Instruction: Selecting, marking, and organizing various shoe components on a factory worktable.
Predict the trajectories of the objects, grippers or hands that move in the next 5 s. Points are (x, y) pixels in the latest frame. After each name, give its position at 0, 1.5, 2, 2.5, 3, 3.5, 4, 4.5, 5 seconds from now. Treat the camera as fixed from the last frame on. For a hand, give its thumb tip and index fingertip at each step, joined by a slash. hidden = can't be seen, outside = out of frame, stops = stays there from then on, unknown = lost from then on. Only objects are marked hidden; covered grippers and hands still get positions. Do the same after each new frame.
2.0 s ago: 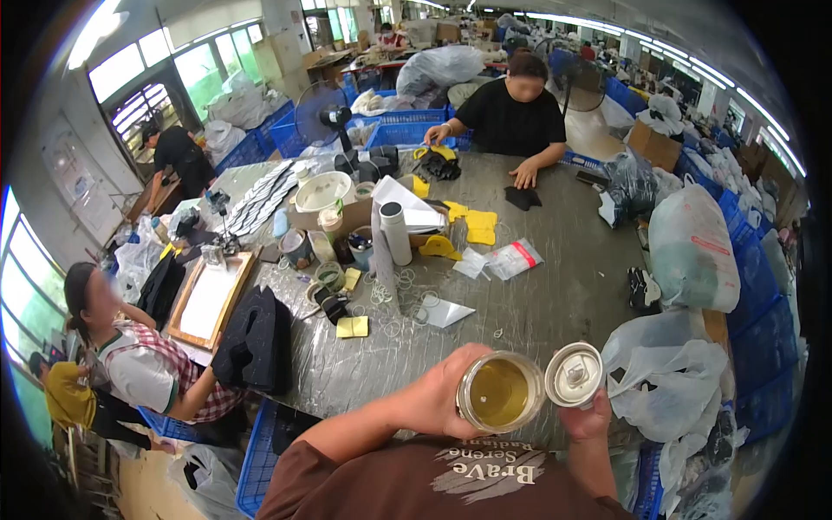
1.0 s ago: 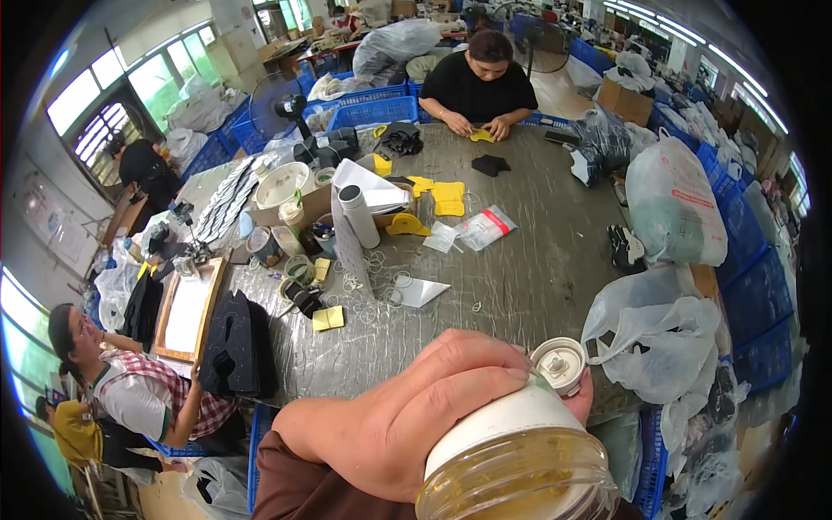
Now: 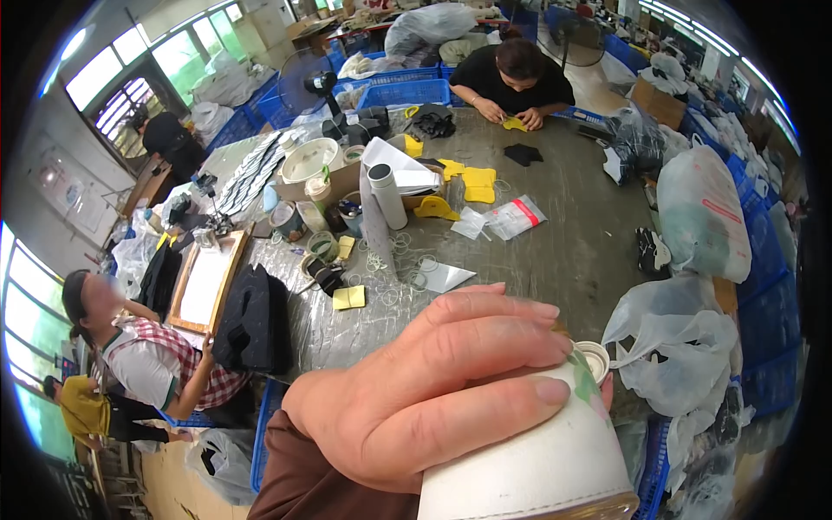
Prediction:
clear bottle with white sleeve: (530, 452) (442, 431) (446, 446) (423, 463) (409, 475) (421, 474) (436, 468) (442, 471) (429, 474)
white round bottle lid: (591, 360) (568, 343) (575, 343) hidden hidden hidden hidden hidden hidden
left hand: (551, 437)/(538, 390) (454, 427)/(438, 334) (456, 436)/(444, 354) (457, 442)/(412, 400) (441, 446)/(388, 396) (461, 451)/(410, 407) (459, 451)/(422, 399) (464, 458)/(432, 402) (455, 460)/(416, 401)
right hand: (611, 374)/(580, 354) (587, 354)/(551, 341) (590, 357)/(555, 342) stops

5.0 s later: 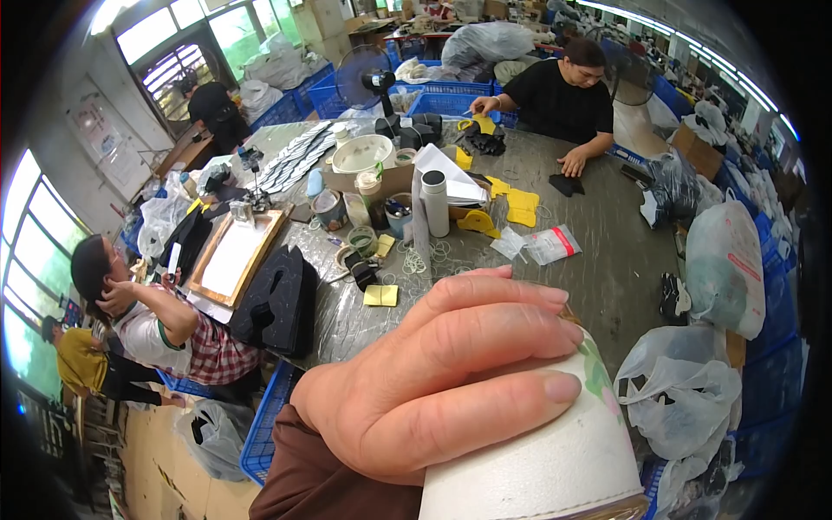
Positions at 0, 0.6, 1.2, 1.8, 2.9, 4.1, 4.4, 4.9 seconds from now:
clear bottle with white sleeve: (536, 455) (543, 452) (548, 446) (556, 441) (537, 431) (473, 363) (481, 360) (490, 358)
white round bottle lid: hidden hidden hidden hidden (605, 371) (499, 356) (509, 353) (521, 356)
left hand: (548, 446)/(544, 384) (551, 438)/(546, 385) (559, 435)/(554, 379) (565, 428)/(556, 374) (532, 417)/(549, 347) (476, 390)/(475, 341) (481, 386)/(481, 340) (489, 384)/(492, 341)
right hand: (608, 391)/(579, 373) (609, 390)/(579, 371) (610, 389)/(580, 371) (609, 390)/(580, 371) (618, 402)/(596, 358) (502, 387)/(502, 320) (507, 389)/(518, 313) (511, 374)/(524, 329)

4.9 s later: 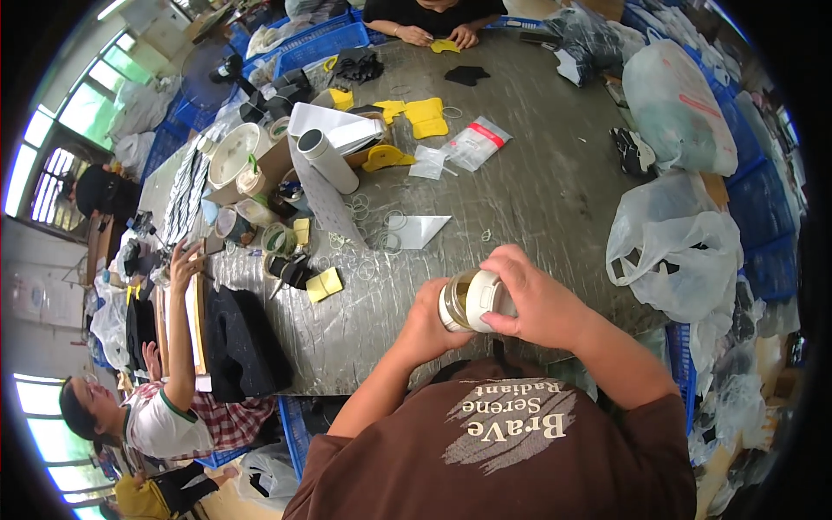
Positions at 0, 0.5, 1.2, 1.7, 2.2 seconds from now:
clear bottle with white sleeve: (459, 304) (464, 301) (467, 296) (469, 306) (413, 222)
white round bottle lid: (490, 302) (480, 291) (483, 285) (481, 299) (408, 205)
left hand: (471, 332)/(453, 286) (468, 324)/(457, 278) (472, 323)/(455, 276) (472, 329)/(462, 282) (428, 239)/(403, 213)
right hand: (488, 324)/(481, 271) (487, 322)/(464, 275) (488, 321)/(494, 243) (497, 325)/(467, 275) (486, 328)/(482, 269)

